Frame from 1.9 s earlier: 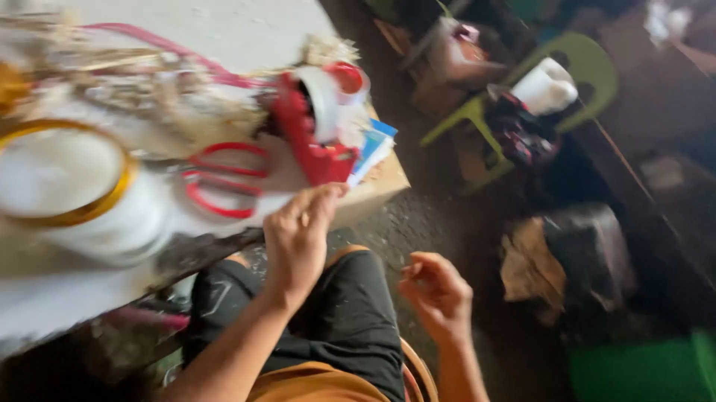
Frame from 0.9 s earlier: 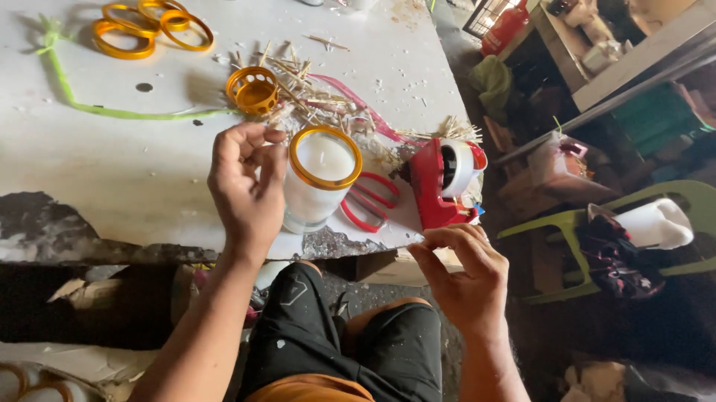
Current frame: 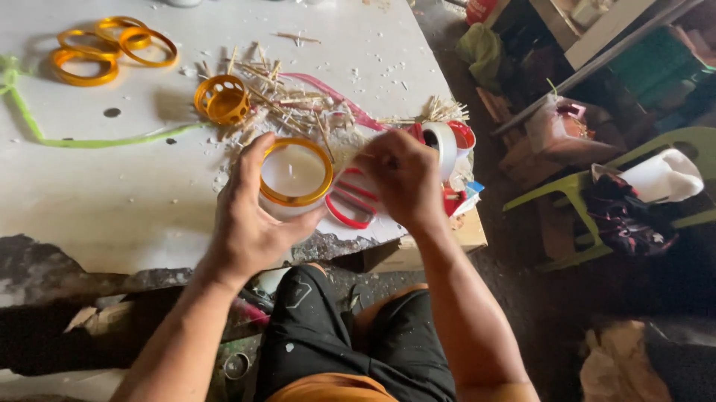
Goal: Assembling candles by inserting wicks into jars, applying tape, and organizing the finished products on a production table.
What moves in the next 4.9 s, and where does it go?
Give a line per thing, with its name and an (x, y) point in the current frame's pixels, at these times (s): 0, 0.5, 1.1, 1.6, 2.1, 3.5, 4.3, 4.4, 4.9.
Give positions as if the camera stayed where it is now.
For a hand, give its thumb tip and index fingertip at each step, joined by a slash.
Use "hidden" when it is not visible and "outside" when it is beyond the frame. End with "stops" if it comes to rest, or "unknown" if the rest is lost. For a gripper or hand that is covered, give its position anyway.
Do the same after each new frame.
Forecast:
white glass jar candle with gold rim: (294, 188) (269, 194) (263, 207) (262, 207) (272, 198) (186, 199) outside outside outside
strip of clear tape: (345, 165) (303, 207) (302, 196) hidden hidden hidden hidden hidden hidden
left hand: (321, 207)/(270, 137) (310, 220)/(244, 134) (281, 235)/(260, 143) (282, 249)/(244, 141) (285, 230)/(262, 137) (222, 232)/(152, 184) (16, 185)/outside (5, 184)/outside (21, 163)/outside
right hand: (361, 157)/(366, 163) (308, 219)/(306, 214) (305, 198)/(320, 191) (324, 170)/(310, 145) (314, 169)/(302, 149) (311, 187)/(315, 203) (300, 194)/(309, 211) (306, 200)/(312, 217) (320, 211)/(322, 210)

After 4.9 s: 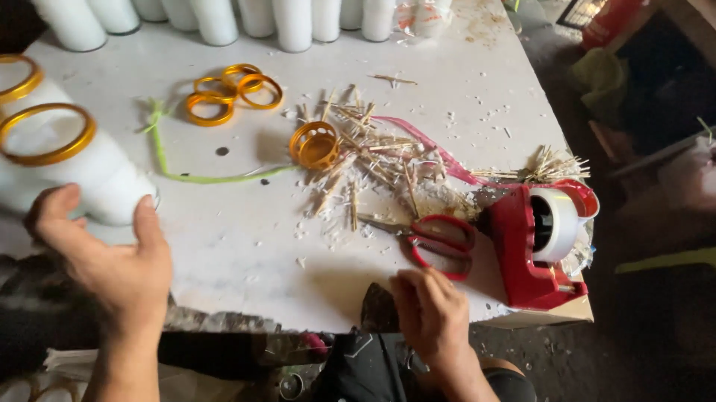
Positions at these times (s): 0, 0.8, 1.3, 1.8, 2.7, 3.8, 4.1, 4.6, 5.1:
white glass jar candle: hidden hidden hidden (354, 249) (374, 241) (379, 241) (375, 243) (366, 247) (366, 247)
gold ring rim: (260, 92) (260, 92) (260, 92) (260, 92) (260, 92) (260, 92) (260, 92) (262, 96) (237, 147)
red-handled scissors: (425, 238) (425, 238) (425, 238) (437, 257) (454, 277) (452, 289) (410, 284) (409, 274) (412, 293)
wooden wick-holder stick: hidden hidden hidden (370, 229) (383, 219) hidden hidden hidden hidden
left hand: (144, 209)/(74, 194) (296, 29)/(277, 11) unknown
right hand: (397, 281)/(400, 280) (387, 288)/(396, 289) (411, 275)/(411, 268) (440, 262)/(430, 237) (452, 293)/(432, 240) (447, 285)/(440, 244) (406, 264)/(417, 230) (412, 255)/(423, 231) (417, 258)/(429, 242)

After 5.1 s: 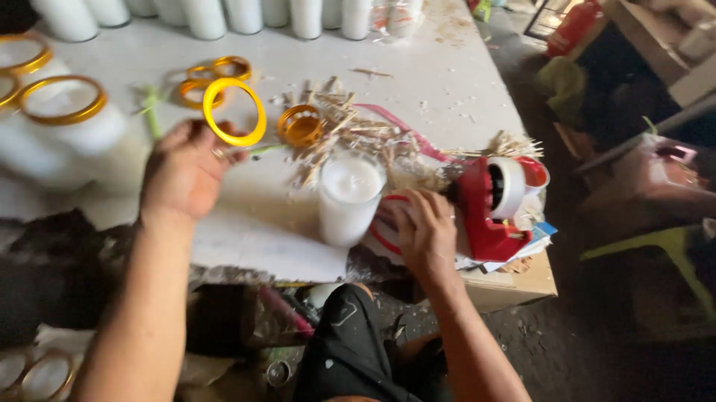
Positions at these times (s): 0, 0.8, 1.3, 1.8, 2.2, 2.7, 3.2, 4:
white glass jar candle: (349, 199) (342, 200) (319, 285) (312, 290) (313, 257) (331, 251) (324, 249) (309, 301)
gold ring rim: (234, 112) (404, 275) (425, 254) (355, 247) (344, 272) (433, 193) (403, 251) (303, 286)
red-handled scissors: (387, 223) (374, 240) stops
left hand: (214, 124)/(219, 121) (357, 244)/(305, 192) (294, 274)/(324, 263) (273, 271)/(330, 273) (272, 243)/(318, 231) (291, 238)/(328, 226) (282, 227)/(328, 224) (277, 294)/(320, 281)
right hand: (392, 208)/(402, 193) (431, 282)/(421, 276) (421, 279)/(457, 239) (346, 275)/(378, 210) (353, 301)/(399, 230) (393, 238)/(421, 216) (401, 289)/(428, 280) (332, 296)/(331, 253)

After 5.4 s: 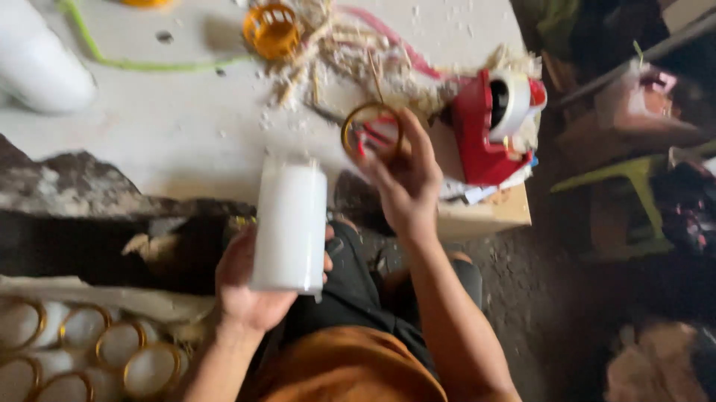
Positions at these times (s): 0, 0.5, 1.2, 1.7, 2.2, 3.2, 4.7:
white glass jar candle: (291, 226) (287, 229) (271, 225) (291, 224) (328, 147) (322, 135) (331, 139)
gold ring rim: (373, 134) (309, 206) (322, 165) (388, 113) (390, 98) (330, 114) (340, 114)
left hand: (245, 221)/(298, 227) (237, 220)/(293, 210) (232, 220)/(289, 222) (276, 248)/(295, 204) (347, 185)/(310, 94) (346, 173)/(315, 79) (343, 155)/(325, 63)
right hand: (355, 168)/(385, 115) (345, 182)/(368, 129) (322, 214)/(335, 158) (387, 139)/(425, 87) (409, 83)/(396, 61) (351, 88)/(334, 67) (368, 148)/(378, 88)

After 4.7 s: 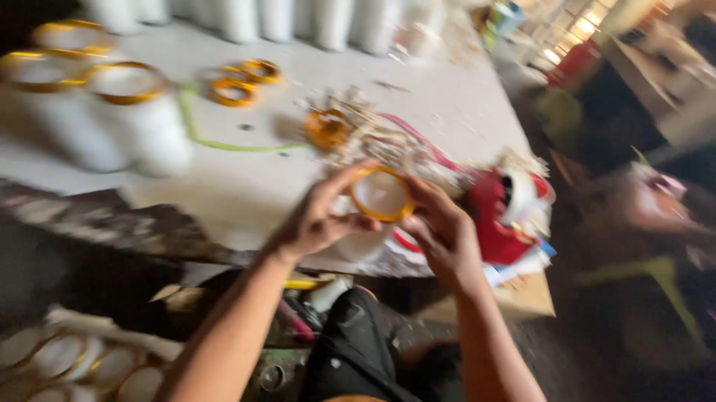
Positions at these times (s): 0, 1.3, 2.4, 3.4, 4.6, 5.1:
left hand: (379, 226)/(371, 158) (361, 221)/(353, 158) (369, 220)/(357, 157) (356, 227)/(332, 159) (515, 257)/(525, 268) (346, 223)/(351, 228)
right hand: (399, 222)/(409, 177) (382, 217)/(399, 181) (384, 213)/(406, 172) (481, 224)/(506, 201) (508, 377)/(525, 362) (489, 273)/(504, 267)

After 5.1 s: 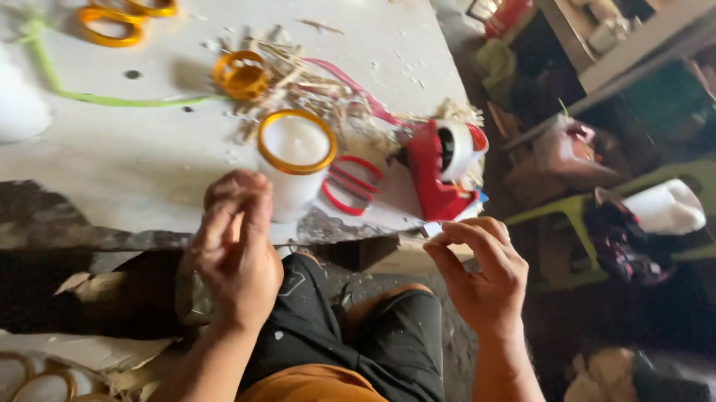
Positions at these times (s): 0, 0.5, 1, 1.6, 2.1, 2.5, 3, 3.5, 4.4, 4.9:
white glass jar candle: (294, 165) (294, 165) (303, 156) (281, 171) (273, 158) (277, 157) (291, 169) (289, 175) (286, 169) (283, 168)
gold ring rim: (296, 142) (296, 142) (304, 139) (286, 147) (274, 142) (279, 140) (295, 147) (291, 156) (288, 153) (285, 148)
strip of clear tape: (430, 230) (400, 215) (371, 245) (318, 136) (320, 174) (325, 156) hidden hidden hidden hidden
left hand: (263, 198)/(269, 203) (248, 139)/(234, 132) (337, 169)/(263, 111) (287, 201)/(272, 101) (308, 184)/(245, 101) (306, 184)/(251, 101) (287, 203)/(269, 90) (308, 210)/(300, 121) (319, 197)/(283, 118) (318, 179)/(264, 114)
right hand: (429, 240)/(444, 233) (404, 219)/(406, 209) (386, 256)/(396, 257) (328, 152)/(316, 130) (335, 201)/(337, 197) (337, 148)/(354, 145) (333, 151)/(328, 119) (332, 150)/(323, 123) (324, 155)/(319, 128) (291, 171)/(309, 111)

